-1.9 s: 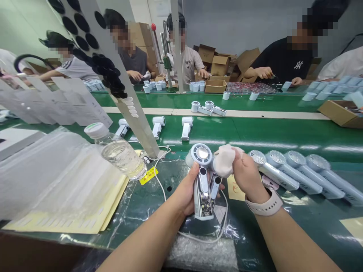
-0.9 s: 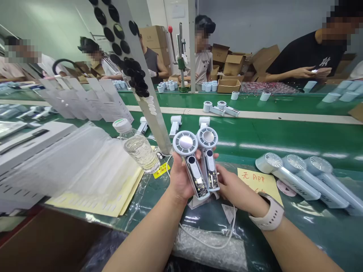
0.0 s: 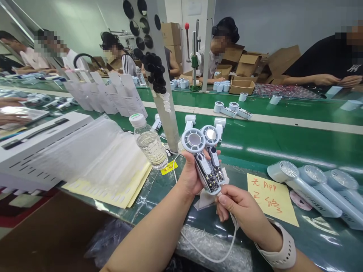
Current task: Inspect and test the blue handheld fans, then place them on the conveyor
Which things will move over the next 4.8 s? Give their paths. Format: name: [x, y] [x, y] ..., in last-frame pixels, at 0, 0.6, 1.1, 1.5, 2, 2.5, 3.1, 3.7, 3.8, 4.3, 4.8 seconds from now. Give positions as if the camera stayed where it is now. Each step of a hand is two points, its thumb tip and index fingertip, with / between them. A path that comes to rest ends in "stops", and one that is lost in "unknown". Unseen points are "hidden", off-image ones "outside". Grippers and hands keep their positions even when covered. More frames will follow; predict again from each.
blue handheld fan: [201, 160] [198, 160] [202, 160] [228, 165] [216, 157] [218, 158] [218, 160] [217, 158] stops
blue handheld fan: [214, 153] [213, 154] [217, 155] [243, 165] [255, 166] [253, 166] [252, 169] [254, 168] [252, 168] [249, 166] [255, 173]
white charging cable: [226, 256] [224, 256] [232, 261] [235, 240] stops
left hand: [185, 152]/[208, 162] [180, 148]/[204, 159] [187, 148]/[210, 156] [224, 167]/[227, 164] [229, 172]/[224, 155] [230, 172]/[225, 155] [228, 167]/[224, 158] [226, 165]/[222, 156] [227, 165]/[222, 156] [216, 150]/[212, 157] [216, 156]/[213, 154]
right hand: [216, 193]/[220, 209] [219, 185]/[219, 200] [225, 181]/[224, 197] [243, 177]/[235, 162] [248, 175]/[243, 168] [248, 172]/[243, 167] [247, 170]/[242, 170] [249, 169]/[244, 168] [248, 169]/[244, 168] [242, 174]/[241, 166] [257, 162]/[245, 171]

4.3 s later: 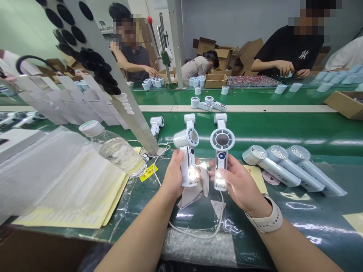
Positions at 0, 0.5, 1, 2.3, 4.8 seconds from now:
blue handheld fan: [188, 156] [190, 157] [195, 158] [202, 162] [176, 167]
blue handheld fan: [221, 159] [226, 164] [230, 160] [232, 165] hidden
left hand: [188, 149]/[187, 156] [189, 154]/[188, 153] [196, 156]/[191, 153] [201, 162]/[198, 156] [192, 173]/[192, 160]
right hand: [215, 168]/[215, 160] [226, 154]/[219, 163] [233, 150]/[219, 163] [238, 155]/[228, 154] unknown

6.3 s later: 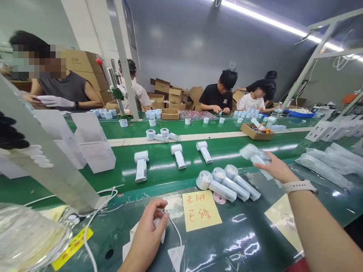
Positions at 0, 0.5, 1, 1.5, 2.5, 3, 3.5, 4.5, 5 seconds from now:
blue handheld fan: [254, 157] [284, 172] hidden hidden hidden hidden hidden hidden hidden
blue handheld fan: [263, 159] [297, 173] hidden hidden hidden hidden hidden hidden hidden
blue handheld fan: [178, 156] [178, 156] [155, 176] hidden [84, 239] [69, 248] [67, 251] [65, 250] [70, 249]
blue handheld fan: [204, 152] [204, 152] [186, 165] [124, 210] [117, 215] [108, 221] [105, 223] [99, 223] [99, 224]
white charging cable: [180, 242] [180, 242] [180, 242] [180, 242] outside outside outside stops
left hand: [166, 211]/[166, 207] [151, 209]/[154, 203] [151, 217]/[156, 205] [141, 222]/[157, 197] [83, 213]/[129, 203] [79, 220]/[125, 214] [77, 222]/[125, 215] [64, 226]/[117, 218] [67, 229]/[119, 218]
right hand: [252, 164]/[261, 153] [234, 157]/[235, 154] unknown

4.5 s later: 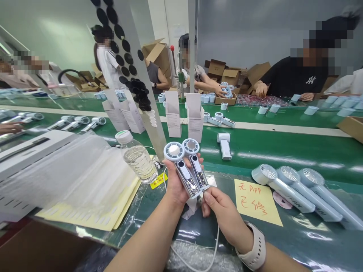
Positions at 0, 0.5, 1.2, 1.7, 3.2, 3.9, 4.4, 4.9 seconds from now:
blue handheld fan: [181, 169] [185, 170] [188, 169] [194, 170] [200, 179] [222, 182] [210, 163] [213, 166]
blue handheld fan: [196, 162] [196, 163] [197, 162] [204, 167] [210, 173] [217, 159] [237, 168] [230, 171]
blue handheld fan: [225, 145] [225, 145] [225, 145] [237, 146] [227, 164] [225, 167] stops
white charging cable: [216, 255] [217, 255] [217, 257] [220, 262] stops
left hand: [166, 159]/[189, 168] [168, 162]/[190, 169] [171, 161]/[192, 167] [182, 155]/[197, 160] [194, 166]/[205, 169] [210, 186]/[216, 177] [205, 167]/[204, 162] [211, 180]/[209, 163]
right hand: [204, 189]/[207, 207] [205, 188]/[205, 203] [206, 185]/[205, 200] [227, 166]/[224, 162] [224, 176]/[223, 181] [214, 187]/[209, 170] [226, 179]/[229, 170] [225, 183]/[223, 172]

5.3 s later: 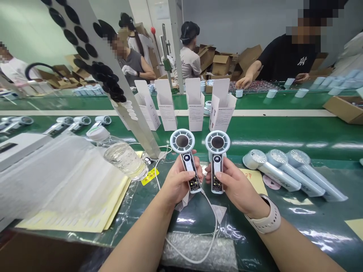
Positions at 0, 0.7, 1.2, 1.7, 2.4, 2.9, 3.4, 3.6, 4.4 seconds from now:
blue handheld fan: [187, 160] [189, 162] [190, 161] [189, 161] [198, 165] [192, 169] [198, 166] [201, 167] [204, 170]
blue handheld fan: [217, 161] [222, 165] [222, 164] [219, 161] [225, 168] [231, 174] [234, 168] [232, 166] [229, 169]
left hand: [198, 174]/[196, 154] [197, 168]/[197, 157] [197, 167]/[195, 156] [195, 157]/[189, 155] [195, 171]/[191, 160] [201, 174]/[202, 166] [195, 162]/[200, 157] [198, 168]/[201, 158] [201, 170]/[200, 160]
right hand: [213, 172]/[211, 162] [220, 164]/[215, 171] [219, 163]/[215, 169] [216, 168]/[214, 169] [232, 159]/[218, 160] [235, 162]/[225, 175] [239, 157]/[231, 159] [240, 154]/[228, 153] [229, 157]/[224, 153]

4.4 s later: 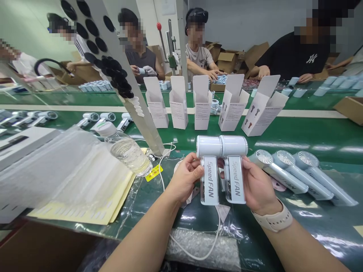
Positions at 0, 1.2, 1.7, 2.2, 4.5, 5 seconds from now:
blue handheld fan: [209, 168] [163, 197] [174, 165] [181, 200] hidden hidden
blue handheld fan: [235, 168] hidden [284, 178] [307, 185] hidden hidden
blue handheld fan: [224, 168] [224, 168] [224, 168] [224, 168] [202, 147] [194, 157]
left hand: [207, 168]/[205, 158] [164, 196]/[185, 178] [199, 169]/[195, 163] [208, 195]/[205, 179] [208, 158]/[200, 146] [210, 171]/[200, 155]

